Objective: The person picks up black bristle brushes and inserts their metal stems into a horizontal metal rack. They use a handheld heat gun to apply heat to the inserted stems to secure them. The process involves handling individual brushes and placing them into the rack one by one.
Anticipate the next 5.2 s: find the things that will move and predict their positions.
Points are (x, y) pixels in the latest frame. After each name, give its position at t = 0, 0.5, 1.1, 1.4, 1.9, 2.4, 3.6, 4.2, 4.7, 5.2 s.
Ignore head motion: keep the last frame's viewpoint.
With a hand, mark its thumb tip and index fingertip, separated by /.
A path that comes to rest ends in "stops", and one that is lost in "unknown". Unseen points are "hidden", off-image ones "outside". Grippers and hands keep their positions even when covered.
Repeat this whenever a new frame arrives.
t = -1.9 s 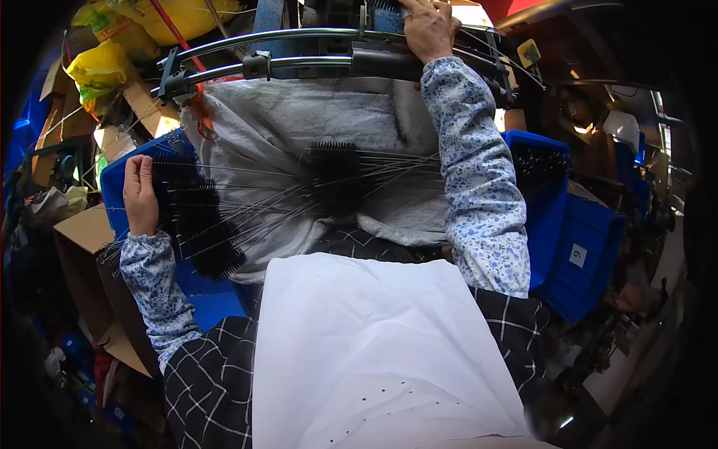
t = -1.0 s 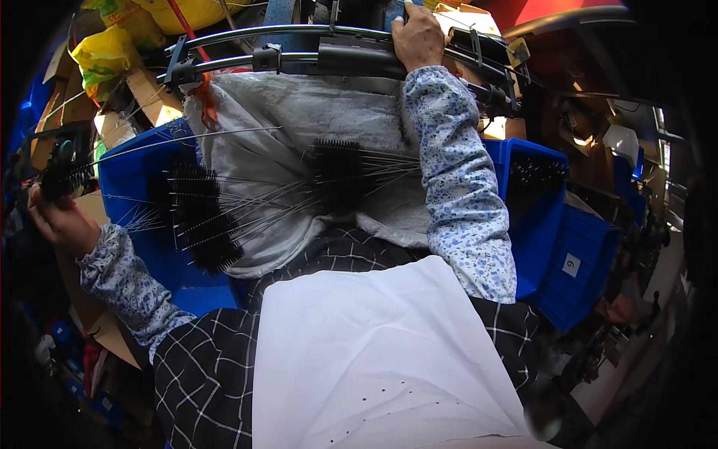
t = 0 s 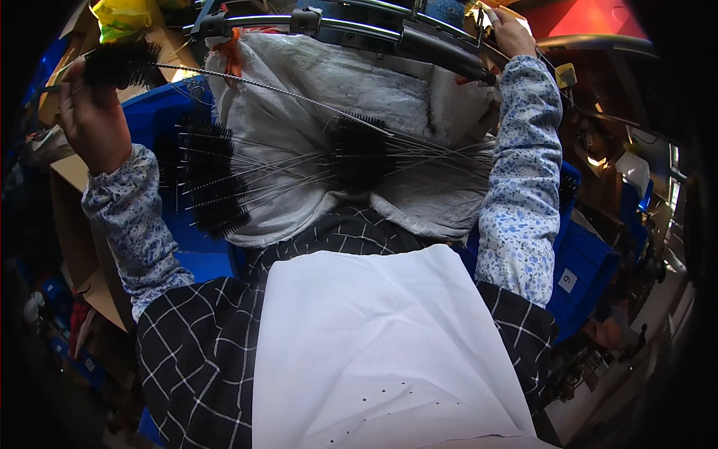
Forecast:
sliding machine carriage with black sleeve: (435, 51) (435, 51) (435, 51) (434, 51) (422, 43) (379, 35) (436, 48) stops
black bristle brush with wire stem: (202, 72) (375, 101) (461, 7) outside hidden hidden (398, 124) hidden hidden hidden
black bristle brush with wire stem: hidden hidden (238, 140) (203, 126) (135, 103) (144, 116) (370, 72) (457, 7) (457, 7) (461, 1)
black bristle brush with wire stem: hidden hidden hidden hidden hidden hidden hidden (241, 159) (164, 154) (130, 165)
left hand: (84, 75)/(84, 62) (305, 61)/(317, 61) (180, 127)/(182, 134) (121, 117)/(132, 109) (52, 141)/(42, 135) (54, 147)/(44, 142) (263, 37)/(281, 32) (186, 142)/(182, 148) (71, 155)/(76, 140) unknown
right hand: (491, 10)/(492, 6) (362, 110)/(355, 93) (452, 3)/outside (457, 1)/outside (461, 15)/(473, 3) (427, 2)/outside (448, 92)/(435, 65) (455, 3)/outside (450, 2)/outside (464, 7)/outside

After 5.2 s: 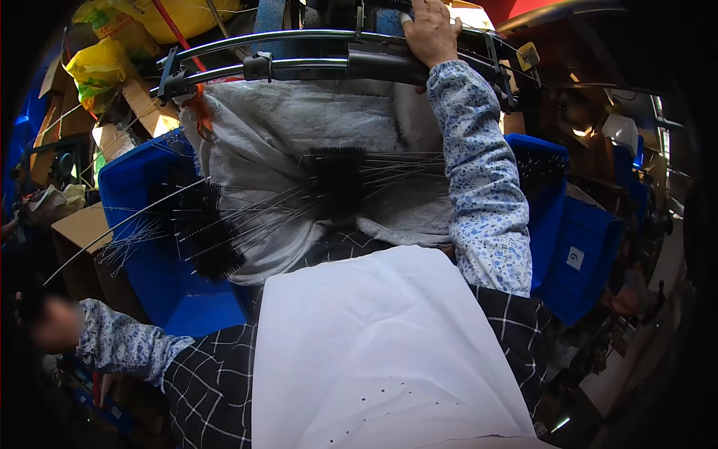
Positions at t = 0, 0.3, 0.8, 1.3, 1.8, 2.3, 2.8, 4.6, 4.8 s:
sliding machine carriage with black sleeve: (388, 63) (383, 61) (333, 60) (372, 61) (391, 65) (391, 65) (391, 65) (349, 62) (398, 63)
black bristle brush with wire stem: (409, 7) (409, 3) (405, 4) (401, 4) (456, 27) hidden hidden hidden hidden
black bristle brush with wire stem: (120, 224) (104, 233) (115, 237) (126, 225) (209, 163) (380, 54) (406, 16) hidden (420, 9)
black bristle brush with wire stem: hidden hidden hidden hidden hidden hidden hidden (130, 207) (139, 193)
right hand: (414, 13)/outside (415, 25)/(426, 7) (373, 14)/outside (408, 21)/(416, 6) (471, 36)/(464, 29) (366, 65)/(362, 51) (398, 13)/(394, 3) (387, 17)/outside (430, 20)/(437, 8)

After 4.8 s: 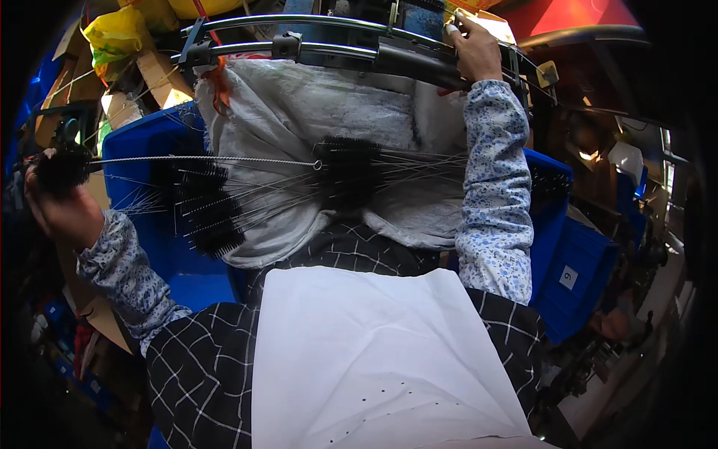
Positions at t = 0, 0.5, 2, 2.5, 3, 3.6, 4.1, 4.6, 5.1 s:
sliding machine carriage with black sleeve: (416, 63) (422, 64) (412, 61) (379, 53) (371, 53) (427, 67) stops
black bristle brush with wire stem: (444, 13) (464, 92) hidden hidden hidden hidden hidden hidden hidden
black bristle brush with wire stem: (146, 158) (271, 95) (441, 13) hidden hidden (483, 31) hidden hidden hidden
black bristle brush with wire stem: hidden hidden (153, 160) (81, 182) (172, 152) (268, 144) (360, 116) (450, 30) (448, 28)
left hand: (52, 166)/(44, 161) (148, 73)/(156, 54) (67, 142)/(77, 132) (19, 232)/(16, 231) (64, 159)/(59, 144) (139, 96)/(155, 85) (250, 138)/(246, 120) (234, 197)/(247, 180) (196, 181)/(179, 164)
right hand: (453, 25)/(461, 15) (484, 97)/(471, 76) (447, 29)/(459, 13) (421, 17)/(433, 4) (412, 14)/(425, 0) (493, 40)/(491, 34) (356, 106)/(356, 86) (444, 24)/(445, 16) (446, 23)/(444, 15)

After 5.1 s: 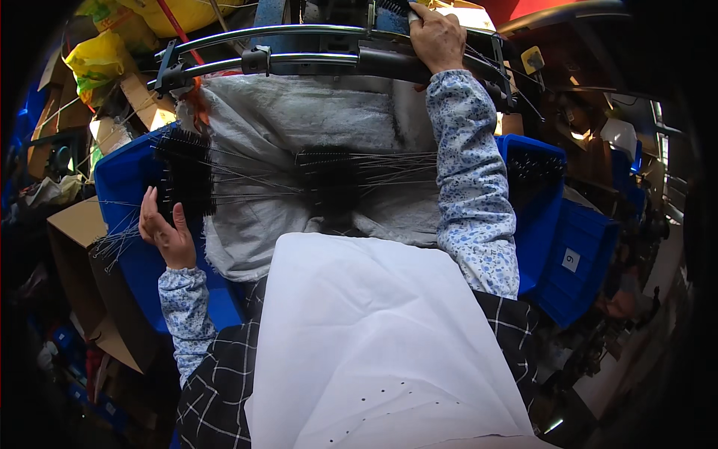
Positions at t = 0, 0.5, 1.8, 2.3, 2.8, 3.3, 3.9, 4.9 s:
sliding machine carriage with black sleeve: (397, 61) (398, 61) (321, 55) (371, 59) (401, 64) (401, 64) (401, 64) (369, 59)
black bristle brush with wire stem: (420, 20) (424, 8) hidden hidden (457, 19) (362, 149) hidden hidden
black bristle brush with wire stem: hidden (215, 201) (173, 230) (174, 219) (232, 152) (362, 87) (415, 16) outside
left hand: (182, 203)/(164, 188) (142, 201)/(149, 198) (57, 246)/(60, 220) (65, 236)/(63, 215) (106, 152)/(113, 134) (190, 122)/(205, 103) (152, 148)/(156, 148) (42, 250)/(29, 250)
right hand: (417, 15)/(414, 7) (430, 24)/(443, 7) (368, 8)/outside (409, 19)/(420, 2) (477, 32)/(474, 25) (354, 76)/(350, 60) (412, 12)/(406, 2) (403, 18)/(415, 1)

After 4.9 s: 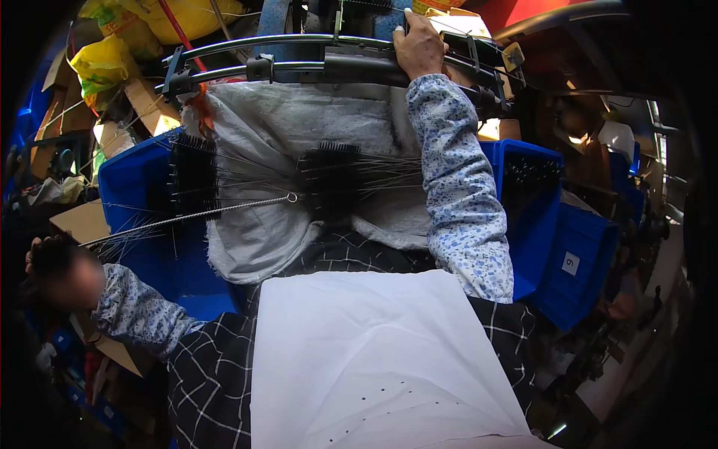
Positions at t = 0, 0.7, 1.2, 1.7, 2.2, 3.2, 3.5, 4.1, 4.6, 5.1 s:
sliding machine carriage with black sleeve: (366, 67) (325, 66) (399, 69) (397, 67) (397, 67) (397, 67) (396, 69) (370, 65) (319, 66) (397, 67)
black bristle brush with wire stem: (395, 9) outside (430, 16) (361, 143) hidden hidden hidden hidden hidden hidden
black bristle brush with wire stem: (135, 229) (156, 217) (217, 150) (339, 108) (421, 27) (412, 19) (421, 10) (396, 8) (411, 11) (424, 14)
black bristle brush with wire stem: hidden hidden hidden hidden (219, 151) (147, 212) (160, 203) (143, 204) (143, 205) (166, 159)
left hand: (48, 243)/(34, 242) (49, 228)/(48, 207) (92, 147)/(95, 127) (229, 87)/(243, 78) (170, 138)/(169, 141) (39, 242)/(39, 216) (46, 227)/(50, 198) (38, 241)/(36, 215) (37, 243)/(36, 218) (74, 170)/(62, 162)
right hand: (398, 27)/(409, 10) (370, 18)/(380, 2) (438, 22)/(445, 15) (391, 100)/(376, 81) (412, 21)/(415, 13) (407, 15)/(398, 7) (416, 20)/(428, 2) (401, 27)/(414, 10) (361, 18)/(372, 1) (424, 29)/(432, 18)

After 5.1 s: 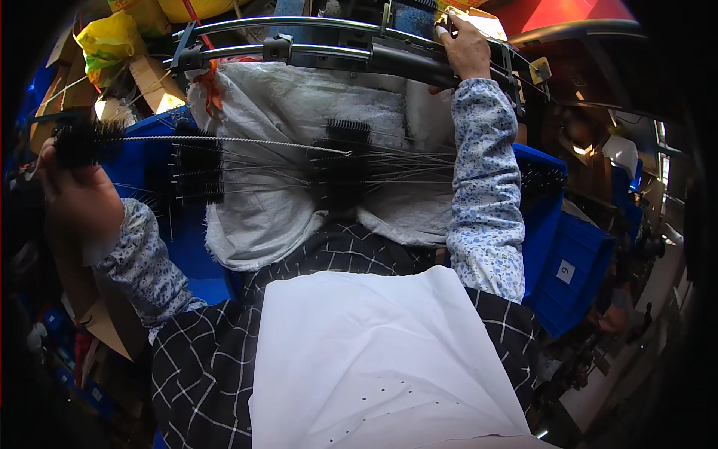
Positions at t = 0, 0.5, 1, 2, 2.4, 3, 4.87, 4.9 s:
sliding machine carriage with black sleeve: (409, 61) (411, 63) (411, 63) (411, 63) (382, 56) (337, 51) (471, 95) (471, 95)
black bristle brush with wire stem: (442, 11) (448, 58) hidden hidden hidden hidden hidden hidden
black bristle brush with wire stem: (168, 138) (304, 107) (441, 26) (443, 12) hidden hidden (455, 116) (468, 117)
black bristle brush with wire stem: hidden hidden hidden (134, 167) (110, 213) (127, 202) hidden hidden
left hand: (72, 147)/(60, 138) (176, 77)/(191, 62) (163, 143)/(160, 140) (40, 201)/(48, 178) (23, 228)/(17, 234) (18, 238)/(20, 222) (421, 201)/(425, 178) (419, 196)/(424, 180)
right hand: (441, 26)/(449, 16) (469, 69)/(460, 57) (426, 21)/(429, 12) (443, 29)/(457, 14) (422, 20)/(435, 5) (389, 5)/outside (466, 177)/(471, 153) (475, 173)/(481, 151)

